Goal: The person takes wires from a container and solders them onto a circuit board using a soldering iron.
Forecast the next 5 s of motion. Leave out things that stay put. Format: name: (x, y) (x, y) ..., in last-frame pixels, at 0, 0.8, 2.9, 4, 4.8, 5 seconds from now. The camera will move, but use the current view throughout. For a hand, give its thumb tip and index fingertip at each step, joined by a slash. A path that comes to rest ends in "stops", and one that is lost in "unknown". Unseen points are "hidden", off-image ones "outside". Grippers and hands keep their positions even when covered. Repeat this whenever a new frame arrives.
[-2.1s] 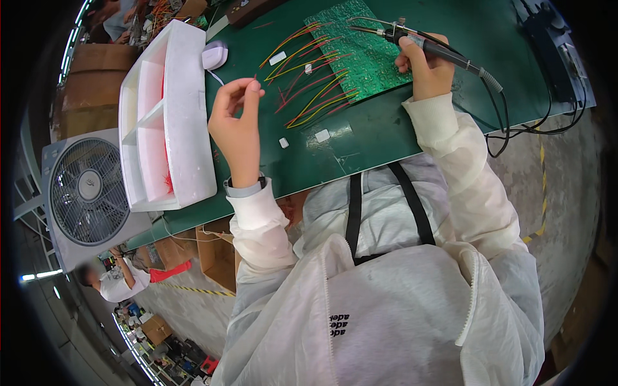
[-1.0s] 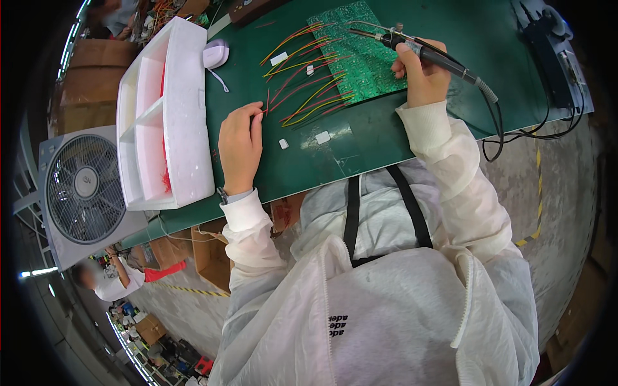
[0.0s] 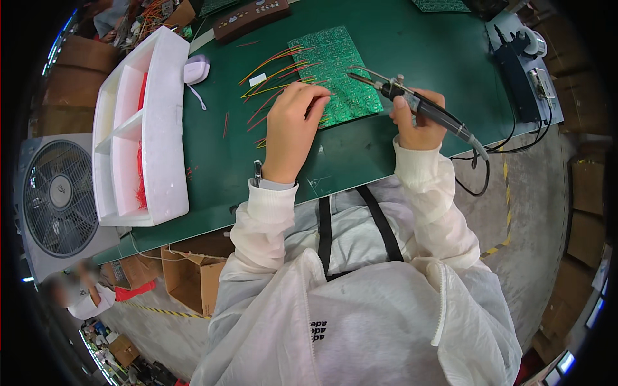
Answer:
soldering iron: (425, 107) (420, 115) stops
right hand: (393, 100)/(407, 92) (391, 110)/(410, 108) (387, 115)/(404, 106) stops

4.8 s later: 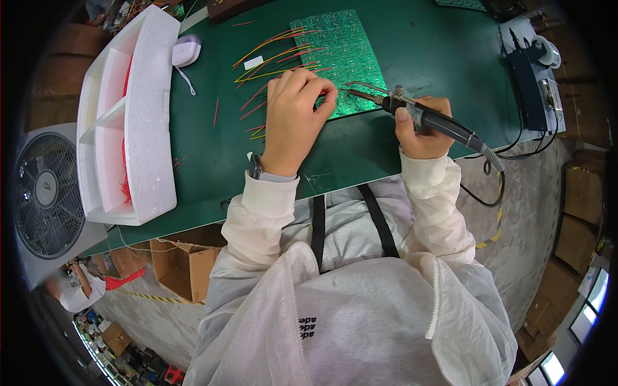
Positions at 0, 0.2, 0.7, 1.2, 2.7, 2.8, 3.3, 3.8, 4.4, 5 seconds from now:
soldering iron: (428, 118) (429, 118) (430, 118) (431, 117) (442, 101) (446, 101) (447, 100) (449, 97) (450, 98) (440, 93)
short red wire: (323, 94) (322, 95) (321, 95) (319, 96) hidden hidden (298, 118) stops
left hand: (330, 94)/(328, 92) (331, 94)/(329, 91) (332, 95)/(329, 91) (328, 96)/(327, 94) (342, 95)/(339, 81) (353, 96)/(350, 82) (411, 121)/(411, 111) (344, 98)/(339, 83) (414, 133)/(417, 110) (220, 104)/(211, 100)
right hand: (394, 110)/(413, 105) (395, 111)/(413, 103) (396, 111)/(414, 104) (398, 111)/(416, 104) (418, 88)/(434, 81) (421, 92)/(436, 83) (427, 90)/(441, 83) (431, 85)/(442, 81) (435, 88)/(443, 82) (417, 83)/(428, 79)

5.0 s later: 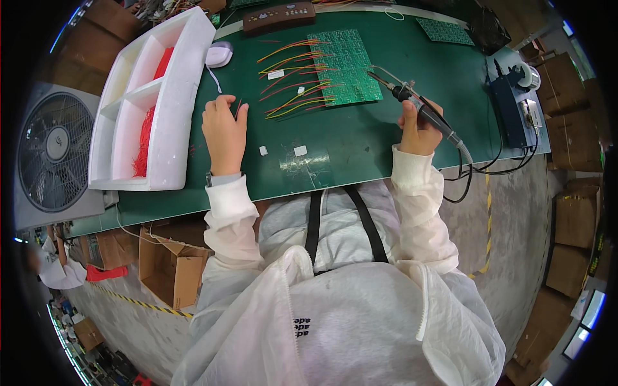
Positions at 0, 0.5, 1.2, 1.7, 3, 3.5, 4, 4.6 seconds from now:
soldering iron: (425, 110) (424, 111) (423, 117) (425, 122) (424, 125) stops
short red wire: (238, 107) (288, 90) (334, 103) stops
left hand: (241, 105)/(233, 100) (285, 97)/(282, 95) (340, 104)/(338, 101) stops
right hand: (406, 101)/(416, 100) (405, 104)/(415, 102) (397, 105)/(412, 98) (399, 114)/(413, 109) (397, 115)/(409, 116) (395, 120)/(411, 118) (390, 121)/(408, 118) (394, 119)/(410, 119)

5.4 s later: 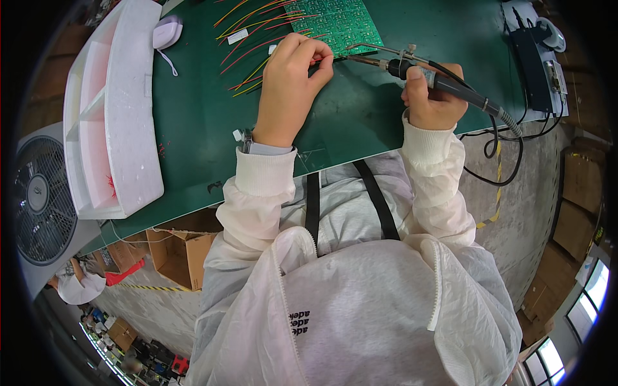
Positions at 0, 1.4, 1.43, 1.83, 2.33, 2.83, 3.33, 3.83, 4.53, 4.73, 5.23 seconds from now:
left hand: (327, 61)/(323, 54) (328, 64)/(324, 56) (328, 64)/(324, 56) (327, 62)/(324, 55) (328, 61)/(325, 55) (328, 61)/(324, 55) (330, 61)/(326, 54) (331, 61)/(326, 55) (329, 63)/(324, 56) (328, 64)/(324, 57) (340, 71)/(339, 35)
right hand: (406, 69)/(419, 72) (406, 71)/(419, 72) (406, 71)/(420, 72) (401, 77)/(423, 77) (398, 82)/(423, 83) (401, 82)/(426, 80) (400, 81)/(426, 82) (398, 81)/(424, 82) (408, 79)/(432, 78) (416, 72)/(436, 72) (426, 66)/(442, 64)

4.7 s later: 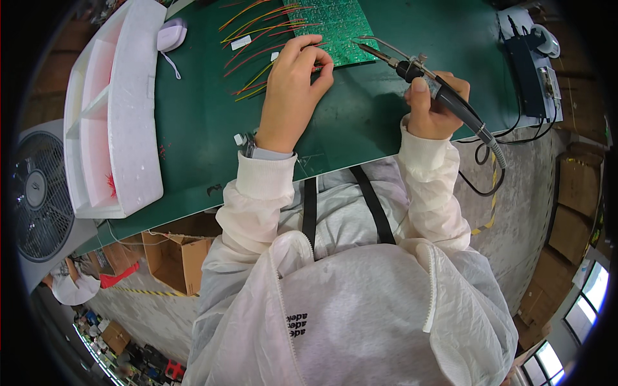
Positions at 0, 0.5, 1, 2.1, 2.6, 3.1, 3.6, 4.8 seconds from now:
soldering iron: (438, 91) (443, 83) (449, 82) (442, 82) (443, 88) (444, 86) stops
green circuit board with wires: (330, 27) (331, 26) (327, 68) (332, 72) stops
left hand: (327, 71)/(323, 64) (339, 79)/(339, 44) (346, 128)/(341, 93) unknown
right hand: (412, 80)/(431, 80) (421, 74)/(437, 72) (443, 74)/(445, 74) (427, 72)/(435, 76) (431, 75)/(437, 79) stops

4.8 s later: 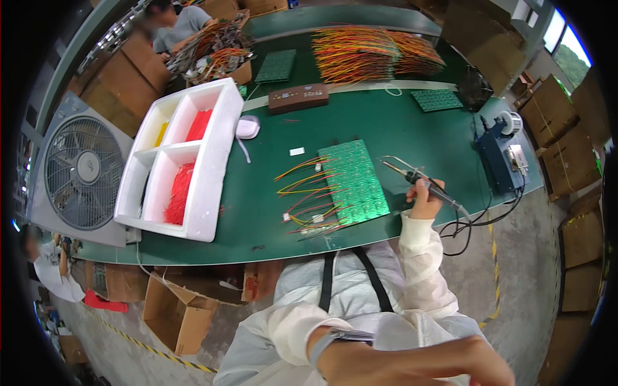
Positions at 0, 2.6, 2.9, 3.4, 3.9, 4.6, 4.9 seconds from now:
soldering iron: (429, 186) (431, 181) (430, 182) (431, 183) (431, 182) (425, 186) (403, 188)
thin black wire: hidden hidden hidden hidden (152, 173) (127, 162) (261, 146)
right hand: (419, 178)/(424, 181) (421, 174)/(423, 175) (422, 176)/(424, 177) (423, 177)/(425, 177) (424, 175)/(425, 175) (417, 178)/(419, 178) (393, 182)/(395, 183)

